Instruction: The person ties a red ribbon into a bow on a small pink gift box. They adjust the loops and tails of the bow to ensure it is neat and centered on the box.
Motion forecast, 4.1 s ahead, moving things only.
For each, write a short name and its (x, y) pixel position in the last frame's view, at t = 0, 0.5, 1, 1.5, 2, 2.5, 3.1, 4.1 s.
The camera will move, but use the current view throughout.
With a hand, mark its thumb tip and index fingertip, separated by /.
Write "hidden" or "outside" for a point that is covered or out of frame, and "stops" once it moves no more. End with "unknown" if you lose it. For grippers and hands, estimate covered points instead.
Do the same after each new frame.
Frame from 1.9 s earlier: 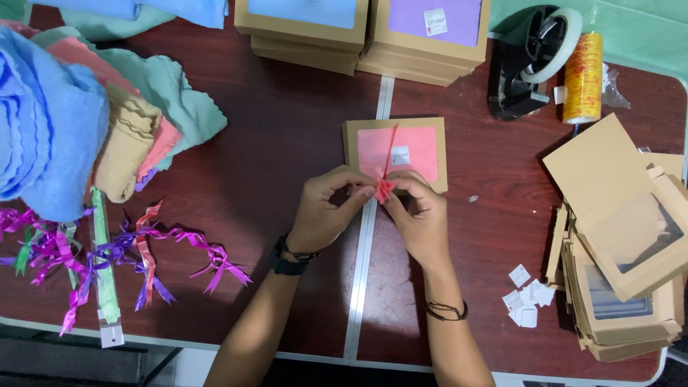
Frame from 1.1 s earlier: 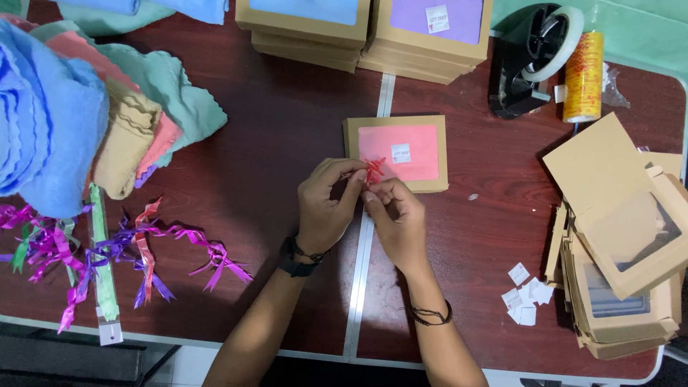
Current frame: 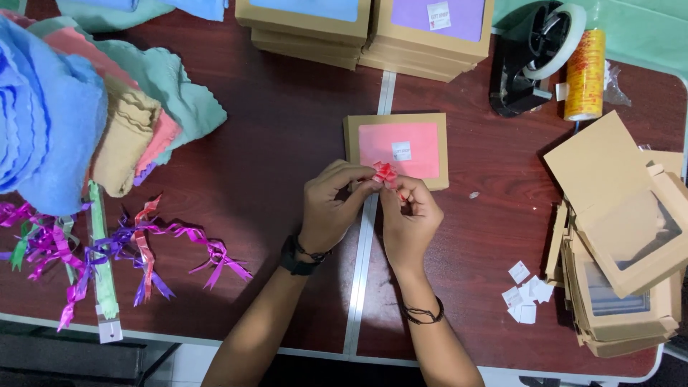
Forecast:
red ribbon bow: (384, 174) (375, 167) (373, 168) (364, 165) (377, 172) (373, 173) (364, 164) (383, 202)
left hand: (379, 179)/(376, 174) (367, 170)/(367, 168) (365, 168)/(366, 169) (356, 163)/(359, 166) (368, 169)/(371, 168) (368, 179)/(370, 173) (360, 167)/(363, 165) (374, 198)/(381, 198)
right hand: (384, 184)/(386, 182) (373, 185)/(377, 185) (373, 189)/(376, 185) (370, 196)/(370, 191) (382, 187)/(379, 182) (373, 182)/(375, 181) (365, 188)/(364, 189) (390, 202)/(373, 195)

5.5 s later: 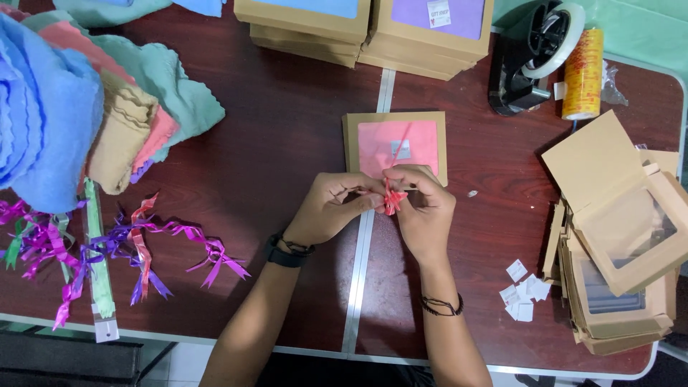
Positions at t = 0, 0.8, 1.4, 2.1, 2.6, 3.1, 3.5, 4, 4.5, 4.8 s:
red ribbon bow: (392, 199) (378, 170) (371, 163) (371, 165) (365, 164) (381, 179) (387, 185) (380, 188) stops
left hand: (385, 201)/(394, 194) (369, 169)/(371, 164) (360, 165)/(362, 160) (365, 168)/(364, 161) (357, 165)/(354, 162) (372, 176)/(375, 176) (377, 181)/(384, 178) stops
right hand: (383, 183)/(384, 173) (374, 187)/(376, 186) (369, 189)/(373, 185) (372, 190)/(376, 187) (367, 193)/(368, 192) (420, 183)/(417, 172) (390, 190)/(395, 183) (384, 191)/(389, 187) (387, 192)/(390, 185) (380, 191)/(387, 185)

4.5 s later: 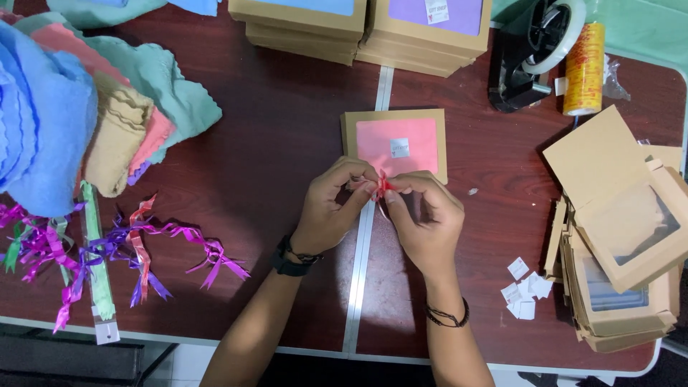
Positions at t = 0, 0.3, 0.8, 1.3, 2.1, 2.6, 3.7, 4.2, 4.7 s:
red ribbon bow: (383, 186) (379, 185) (380, 183) (381, 185) (366, 175) (367, 169) (396, 201) (386, 183) (377, 167)
left hand: (374, 183)/(379, 181) (373, 184)/(380, 181) (375, 182)/(382, 177) (378, 185)/(383, 180) (362, 171)/(365, 171) (360, 167)/(361, 165) (386, 200)/(391, 199) (377, 182)/(381, 176) (368, 167)/(370, 162)
right hand: (385, 191)/(389, 184) (378, 191)/(386, 184) (380, 187)/(386, 185) (384, 189)/(390, 186) (375, 193)/(376, 190) (370, 192)/(366, 195) (428, 195)/(389, 183) (385, 194)/(381, 179) (374, 179)/(377, 177)

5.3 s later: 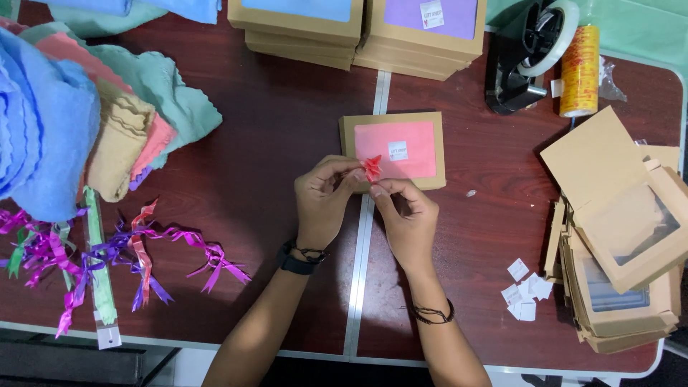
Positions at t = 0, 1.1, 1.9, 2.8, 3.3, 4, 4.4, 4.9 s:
red ribbon bow: (371, 168) (375, 170) (368, 171) (400, 214) (393, 211) (381, 186) (395, 205) (384, 177)
left hand: (362, 169)/(363, 163) (368, 174)/(368, 169) (365, 172)/(365, 169) (393, 216)/(391, 219) (386, 212)/(386, 210) (377, 185)/(379, 181) (384, 208)/(386, 205) (375, 179)/(373, 179)
right hand: (371, 190)/(373, 187) (378, 190)/(384, 192) (371, 206)/(376, 211) (408, 206)/(391, 188) (391, 197)/(388, 191) (383, 189)/(382, 187) (389, 172)/(383, 168) (412, 187)/(426, 155)

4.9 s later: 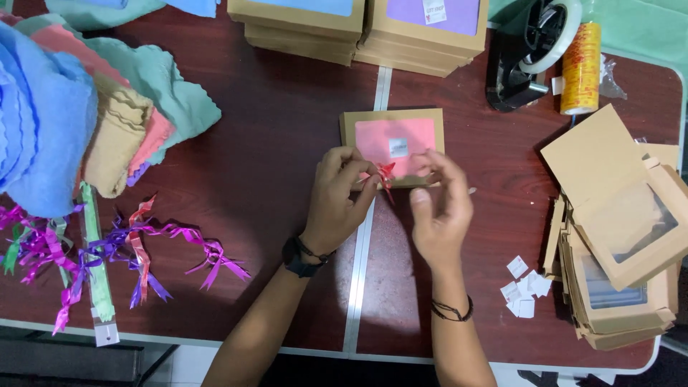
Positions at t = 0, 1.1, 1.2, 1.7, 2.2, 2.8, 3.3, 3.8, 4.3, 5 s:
red ribbon bow: (385, 174) (387, 175) (387, 175) (383, 173) (383, 172) (381, 175) (377, 169) (365, 163) (368, 154) (397, 134)
left hand: (376, 175)/(374, 176) (380, 176)/(378, 175) (379, 176)/(377, 173) (374, 175)/(374, 174) (380, 180)/(377, 173) (379, 184)/(376, 171) (373, 169)/(374, 169) (362, 166)/(364, 166) (364, 158)/(363, 155) (391, 140)/(394, 137)
right hand: (414, 184)/(428, 151) (385, 188)/(375, 183) (385, 188)/(376, 185) (385, 181)/(380, 176) (384, 182)/(379, 175) (382, 184)/(381, 178) (377, 178)/(374, 187) (369, 181)/(366, 181) (508, 116)/(501, 118) (547, 73)/(536, 79)

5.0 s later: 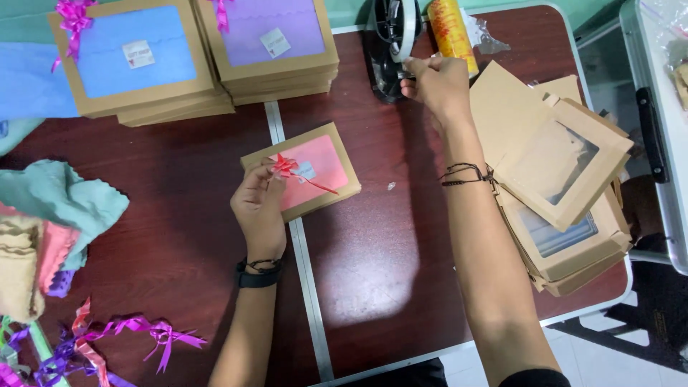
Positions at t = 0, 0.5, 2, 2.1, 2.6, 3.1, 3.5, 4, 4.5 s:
red ribbon bow: (285, 167) (278, 174) (232, 171) (229, 170) (242, 168) (252, 167) (248, 167) (250, 162) (257, 162)
left hand: (282, 174)/(282, 171) (275, 179)/(275, 176) (233, 178)/(234, 170) (230, 178)/(233, 171) (245, 175)/(241, 169) (255, 179)/(252, 171) (251, 179)/(241, 181) (256, 176)/(254, 170) (258, 176)/(255, 168)
right hand: (408, 59)/(402, 68) (404, 63)/(397, 69) (406, 89)/(401, 89) (389, 91)/(391, 85) (252, 176)/(239, 144) (266, 174)/(246, 146) (259, 172)/(244, 145) (262, 168)/(248, 142) (274, 168)/(262, 161)

